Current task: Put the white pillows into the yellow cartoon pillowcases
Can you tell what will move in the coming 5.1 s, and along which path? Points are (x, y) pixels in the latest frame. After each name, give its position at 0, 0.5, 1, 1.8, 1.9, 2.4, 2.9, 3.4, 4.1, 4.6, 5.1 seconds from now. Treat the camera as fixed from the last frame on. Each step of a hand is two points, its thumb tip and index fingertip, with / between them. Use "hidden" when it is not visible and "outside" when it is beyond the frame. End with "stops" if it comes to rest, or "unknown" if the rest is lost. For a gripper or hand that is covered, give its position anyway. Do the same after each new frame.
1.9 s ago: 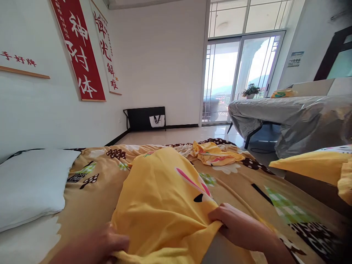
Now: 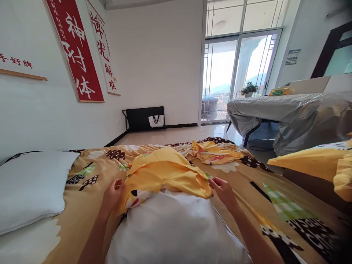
white pillow: (171, 227) (171, 228) (177, 226) (171, 225) (172, 225) (175, 222) (175, 220) (165, 218) (158, 221) (155, 223) (161, 224)
left hand: (126, 181)/(123, 181) (142, 221)/(139, 226) (162, 222)/(168, 217) (164, 223)/(169, 222) (163, 223)/(168, 222) (162, 222)/(170, 202) (171, 223)/(179, 213) (158, 230)/(169, 215) unknown
right hand: (207, 177)/(209, 186) (199, 201)/(208, 209) (200, 219)/(212, 220) (212, 247)/(185, 209) (208, 233)/(183, 206) (227, 208)/(216, 212) (199, 228)/(195, 237) (171, 224)/(164, 224) (172, 217)/(166, 218) (168, 231)/(163, 233) (170, 222)/(170, 229)

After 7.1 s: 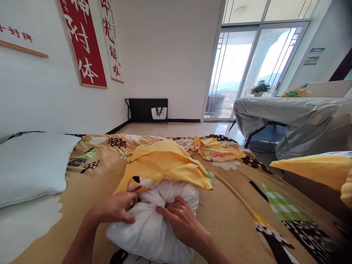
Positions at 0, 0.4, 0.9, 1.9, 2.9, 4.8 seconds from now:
white pillow: (156, 218) (163, 217) (164, 217) (169, 209) (174, 208) (160, 196)
left hand: (134, 218)/(134, 211) (157, 204)/(158, 206) (150, 222)/(171, 202) (158, 185)/(160, 190) (175, 212)/(179, 213) (141, 172)/(138, 182)
right hand: (168, 216)/(157, 211) (168, 215)/(163, 215) (169, 215)/(165, 219) (179, 200)/(169, 192) (181, 204)/(177, 210) unknown

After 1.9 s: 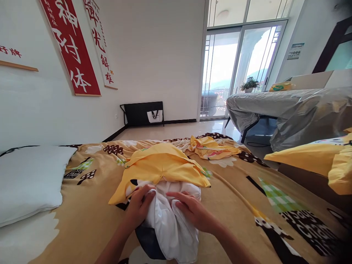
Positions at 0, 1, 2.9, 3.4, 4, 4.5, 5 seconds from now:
white pillow: (166, 214) (170, 212) (156, 201) (158, 205) (161, 207) (168, 207) (169, 205)
left hand: (153, 190)/(156, 196) (171, 216)/(176, 217) (135, 178)/(134, 189) (140, 181)/(136, 195) (144, 189)/(141, 204) (163, 216)/(157, 226) (173, 226)/(168, 232)
right hand: (176, 203)/(166, 196) (176, 207)/(173, 214) unknown

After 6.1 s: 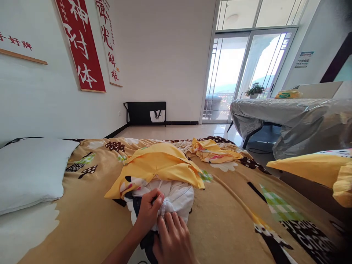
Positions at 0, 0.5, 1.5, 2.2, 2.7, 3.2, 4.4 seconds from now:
yellow cartoon pillowcase: (159, 162) (159, 162) (159, 162) (157, 176) (162, 177) (162, 177) (158, 178)
white pillow: (169, 202) (164, 203) (168, 212) (162, 221) (170, 229) (167, 233) (163, 230)
left hand: (162, 194)/(158, 205) (153, 186)/(154, 196) (153, 206)/(161, 201) (156, 196)/(152, 200) (153, 211)/(158, 212) (162, 200)/(161, 206) (156, 200)/(158, 201)
right hand: (158, 232)/(156, 222) (163, 223)/(163, 232) (179, 208)/(180, 214) (164, 221)/(165, 224) (175, 198)/(173, 201) (171, 204)/(172, 211) (165, 232)/(163, 204)

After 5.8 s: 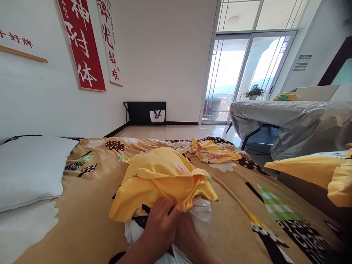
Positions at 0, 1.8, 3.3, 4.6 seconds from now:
yellow cartoon pillowcase: (162, 180) (159, 177) (156, 180) (152, 178)
white pillow: (184, 220) (184, 211) (184, 209) (164, 217)
left hand: (176, 210)/(181, 212) (174, 203)/(177, 202) (178, 206)/(181, 200) (153, 195)/(162, 189)
right hand: (164, 212)/(161, 217) (173, 205)/(169, 208) (161, 213)/(158, 211) (161, 239)/(158, 247)

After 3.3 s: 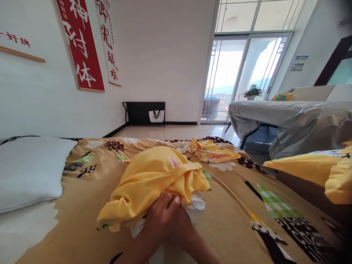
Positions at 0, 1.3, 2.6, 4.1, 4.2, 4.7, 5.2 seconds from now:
yellow cartoon pillowcase: (156, 180) (152, 178) (137, 171) (127, 155) (128, 163) (128, 165) (106, 163)
white pillow: (184, 209) (164, 217) (157, 193) (133, 190) (128, 192) (119, 196) (116, 192)
left hand: (178, 205)/(181, 200) (153, 195)/(162, 189) (133, 189)/(140, 196) (125, 171)/(114, 162) (117, 170)/(106, 162) (95, 182)/(97, 176) (51, 200)/(34, 208)
right hand: (161, 212)/(158, 211) (162, 238)/(159, 246) (185, 201)/(177, 192) unknown

